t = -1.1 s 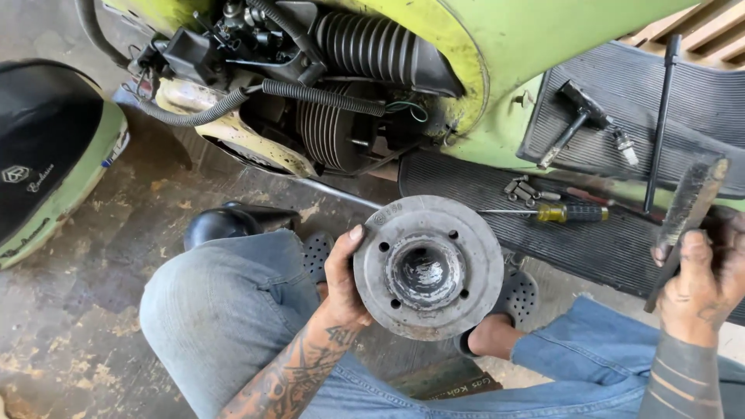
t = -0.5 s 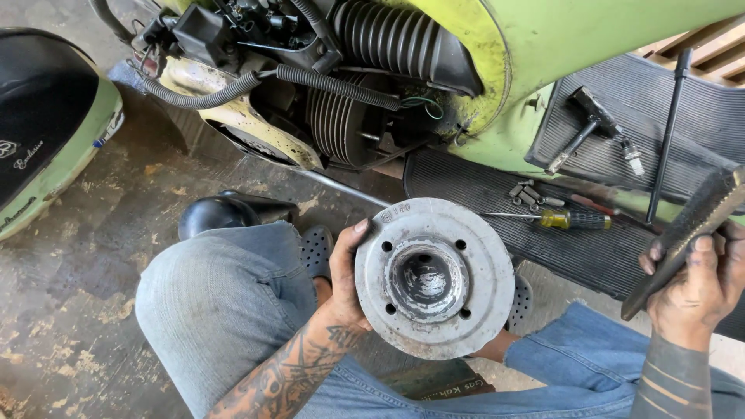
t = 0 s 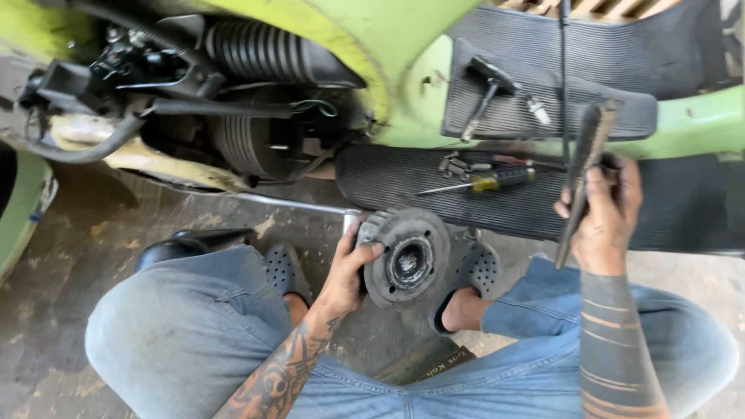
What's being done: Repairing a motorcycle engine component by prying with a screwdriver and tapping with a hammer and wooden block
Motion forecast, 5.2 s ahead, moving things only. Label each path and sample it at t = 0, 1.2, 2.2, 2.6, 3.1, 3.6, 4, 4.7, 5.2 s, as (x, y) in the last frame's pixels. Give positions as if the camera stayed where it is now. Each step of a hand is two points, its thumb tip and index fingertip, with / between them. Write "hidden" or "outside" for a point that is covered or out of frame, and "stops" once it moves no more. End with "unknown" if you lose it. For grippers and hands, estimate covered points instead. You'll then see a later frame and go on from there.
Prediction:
round grey metal cylinder head: (405, 258) (307, 188) (335, 218) (345, 232) (416, 194) (413, 185) (420, 199) (404, 197) (407, 198)
wooden-handled wire brush: (584, 180) (422, 243) (446, 266) (498, 193) (552, 213) (492, 222) (459, 222) (434, 225) (420, 208)
yellow and black screwdriver: (480, 183) (480, 183) (480, 183) (468, 179) (516, 196) stops
left hand: (374, 250)/(383, 218) (251, 205)/(266, 171) (277, 217)/(293, 196) (291, 221)/(310, 214) (381, 182)/(378, 172) (390, 187)/(371, 172) (396, 181)/(368, 179) (380, 187)/(376, 177) (373, 188)/(368, 187)
right hand: (592, 173)/(599, 160) (419, 256)/(429, 232) (432, 265)/(442, 258) (482, 200)/(490, 165) (535, 222)/(554, 188) (491, 244)/(485, 198) (459, 267)/(472, 228) (437, 264)/(448, 230) (426, 250)/(432, 218)

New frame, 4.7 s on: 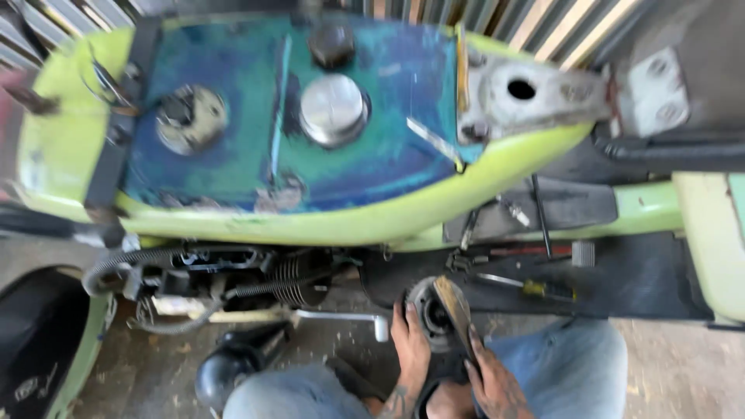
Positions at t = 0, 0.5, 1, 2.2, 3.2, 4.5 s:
round grey metal cylinder head: (432, 314) (434, 312) (439, 320) (437, 304) (461, 302) (448, 301)
wooden-handled wire brush: (461, 328) (447, 321) (467, 367) (468, 340) (488, 334) (486, 331)
left hand: (411, 309)/(406, 295) (405, 309)/(400, 301) (405, 317)/(401, 307) (414, 303)/(410, 282) (455, 303)/(447, 284) (430, 298)/(424, 278)
right hand: (469, 366)/(474, 333) (458, 360)/(458, 330) (481, 412)/(479, 373) (489, 378)/(480, 353) (512, 369)/(504, 350) (511, 362)/(496, 338)

